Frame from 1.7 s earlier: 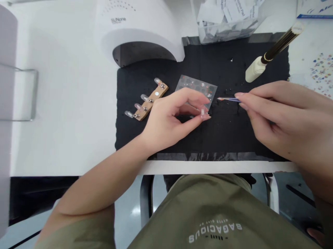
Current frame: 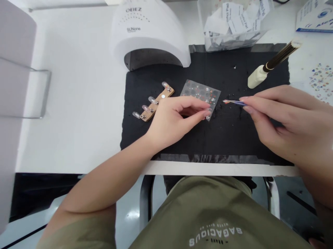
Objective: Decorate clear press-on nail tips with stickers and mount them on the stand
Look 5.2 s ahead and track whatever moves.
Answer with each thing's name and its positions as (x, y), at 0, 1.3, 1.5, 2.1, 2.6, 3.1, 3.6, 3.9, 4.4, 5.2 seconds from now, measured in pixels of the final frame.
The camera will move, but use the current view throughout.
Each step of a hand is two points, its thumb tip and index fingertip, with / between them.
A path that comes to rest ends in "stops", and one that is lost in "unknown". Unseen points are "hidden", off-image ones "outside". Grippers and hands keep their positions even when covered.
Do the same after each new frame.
purple tweezers: (239, 103) (230, 129) (229, 128) (228, 131) (235, 127) (237, 123) (237, 125) (237, 126) (231, 117) (230, 118)
clear press-on nail tip: (209, 109) (217, 127) (218, 129) (216, 130) (220, 123) (223, 118) (224, 120) (223, 121) (214, 109) (212, 113)
small orange and white nail sticker: (226, 102) (217, 129) (216, 128) (214, 130) (220, 125) (224, 118) (224, 119) (223, 120) (217, 112) (215, 113)
left hand: (208, 113)/(210, 110) (213, 123)/(221, 128) (214, 124)/(223, 131) (213, 125)/(225, 130) (227, 141)/(227, 115) (229, 136)/(228, 116) (227, 135)/(232, 118) (226, 134)/(232, 120) (218, 120)/(214, 109) (222, 127)/(213, 112)
right hand: (250, 106)/(240, 106) (234, 131)/(218, 129) (231, 131)/(218, 131) (226, 136)/(218, 136) (229, 133)/(225, 131) (233, 130)/(228, 124) (234, 132)/(228, 123) (233, 134)/(227, 124) (229, 122)/(223, 123) (228, 122)/(221, 125)

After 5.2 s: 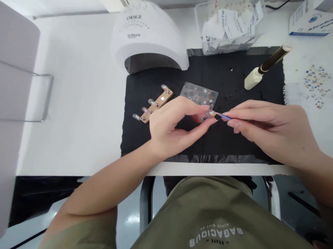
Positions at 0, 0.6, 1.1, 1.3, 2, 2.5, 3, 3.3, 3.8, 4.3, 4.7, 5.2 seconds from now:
purple tweezers: (227, 118) (235, 120) (233, 124) (238, 119) (237, 119) (237, 117) (231, 117) (228, 120) (226, 120) (226, 120) (227, 119) (230, 120)
clear press-on nail tip: (209, 113) (215, 120) (215, 122) (217, 123) (215, 123) (218, 128) (211, 117) stops
small orange and white nail sticker: (212, 113) (221, 116) (219, 122) (223, 116) (220, 116) (221, 113) (216, 114) (213, 117) stops
left hand: (220, 127)/(210, 113) (220, 128)/(224, 123) (222, 129)/(223, 120) (224, 133)/(222, 124) (222, 129)/(219, 120) (225, 134)/(221, 128) (219, 124)/(218, 117) (218, 121)/(213, 119) (219, 122)/(214, 116) (220, 123)/(216, 118) (219, 122)/(215, 117) (218, 125)/(217, 116)
right hand: (225, 122)/(218, 125) (232, 126)/(223, 117) (230, 128)/(220, 122) (234, 126)/(225, 117) (237, 120)/(227, 123) (236, 119)/(227, 121) (232, 120)/(222, 122) (231, 121)/(217, 127) (230, 121)/(216, 127) (231, 120)/(215, 126) (231, 122)/(216, 122) (232, 122)/(220, 120)

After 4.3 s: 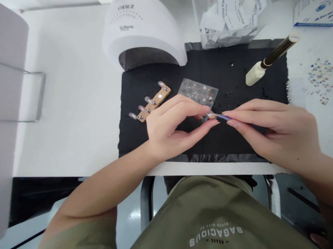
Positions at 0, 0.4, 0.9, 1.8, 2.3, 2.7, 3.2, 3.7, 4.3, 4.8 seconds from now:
purple tweezers: (226, 118) (228, 117) (231, 118) (228, 117) (228, 116) (230, 118) (235, 115) (269, 126) (268, 125) (263, 124)
clear press-on nail tip: (210, 115) (211, 115) (212, 115) (212, 114) (212, 115) (212, 116) (211, 114) (224, 126) (225, 130) (225, 129)
small orange and white nail sticker: (212, 116) (212, 116) (213, 116) (212, 115) (212, 115) (212, 116) (218, 121) (224, 126) hidden hidden
left hand: (220, 122)/(216, 117) (220, 120)/(215, 116) (219, 123)/(217, 115) (218, 122)/(210, 116) (218, 124)/(221, 116) (215, 121)/(215, 118) (214, 120)/(213, 117) (220, 129)/(230, 132) (221, 135)/(236, 133) (221, 134)/(235, 130)
right hand: (232, 118)/(215, 124) (232, 120)/(216, 121) (233, 120)/(220, 118) (232, 120)/(224, 116) (233, 119)/(222, 119) (232, 120)/(220, 120) (236, 116)/(227, 118) (228, 123)/(228, 130) (228, 126)/(232, 134) (229, 127)/(234, 133)

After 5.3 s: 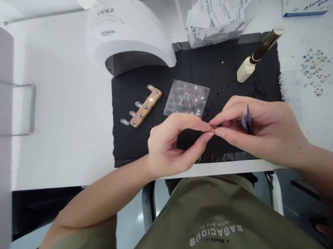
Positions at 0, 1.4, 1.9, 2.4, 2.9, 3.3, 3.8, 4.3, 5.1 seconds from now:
clear press-on nail tip: (213, 129) (215, 134) (218, 139) (216, 139) (216, 137) (217, 136) (214, 133) (212, 130) (216, 133)
left hand: (214, 140)/(209, 128) (220, 142)/(209, 128) (220, 144)/(213, 135) (218, 145)/(213, 135) (216, 141)/(213, 133) (214, 136)/(214, 130) (220, 145)/(224, 134) (212, 138)/(213, 135) (216, 138)/(228, 137)
right hand: (214, 129)/(211, 130) (208, 139)/(220, 135) (211, 153)/(223, 145) (209, 151)/(223, 144) (211, 146)/(222, 142) (214, 141)/(221, 141) (210, 143)/(219, 141) (216, 139)/(212, 143) (210, 141)/(220, 139)

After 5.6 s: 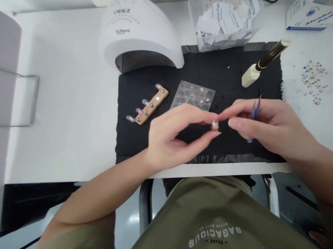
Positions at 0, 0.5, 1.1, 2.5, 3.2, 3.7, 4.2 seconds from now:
purple tweezers: hidden (217, 97) (202, 91) stops
clear press-on nail tip: (215, 124) (191, 98) (199, 106) (213, 124) (215, 124) (213, 126) (215, 134)
small orange and white nail sticker: (215, 125) (191, 99) (199, 107) hidden hidden hidden hidden
silver metal nail holder peg: (202, 115) (202, 115) hidden (219, 123) (223, 127) (221, 127) (224, 134)
left hand: (220, 135)/(227, 125) (211, 113)/(192, 96) (214, 121)/(198, 105) (213, 135)/(230, 114) (215, 135)/(230, 115) (213, 136)/(229, 116) (213, 146)/(234, 126)
right hand: (221, 121)/(218, 122) (225, 105)/(209, 88) (205, 117)/(199, 122) (218, 134)/(218, 136) (224, 134)/(218, 137) (219, 138)/(220, 133) (223, 145)/(222, 138)

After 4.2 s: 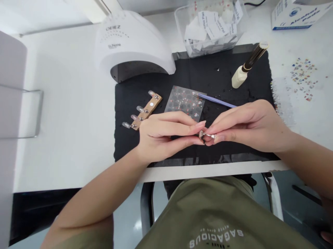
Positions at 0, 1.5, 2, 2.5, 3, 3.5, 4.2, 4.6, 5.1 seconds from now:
clear press-on nail tip: (201, 136) (200, 137) (200, 138) (200, 138) (200, 139) (199, 144) (200, 153) (200, 157) (201, 156)
silver metal nail holder peg: (209, 136) (207, 136) (208, 138) (209, 136) (210, 136) (208, 145) (208, 155) (209, 159) (209, 159)
left hand: (203, 148)/(214, 128) (204, 147)/(218, 136) (204, 148)/(220, 134) (204, 148)/(221, 128) (193, 142)/(219, 127) (203, 150)/(204, 140) (202, 164)/(216, 127) (203, 173)/(221, 137) (205, 169)/(220, 135)
right hand: (210, 146)/(207, 139) (209, 145)/(208, 136) (212, 148)/(208, 136) (211, 144)/(210, 134) (212, 144)/(209, 135) (211, 152)/(206, 142) (214, 160)/(210, 152) (213, 166)/(207, 158) (215, 165)/(209, 156)

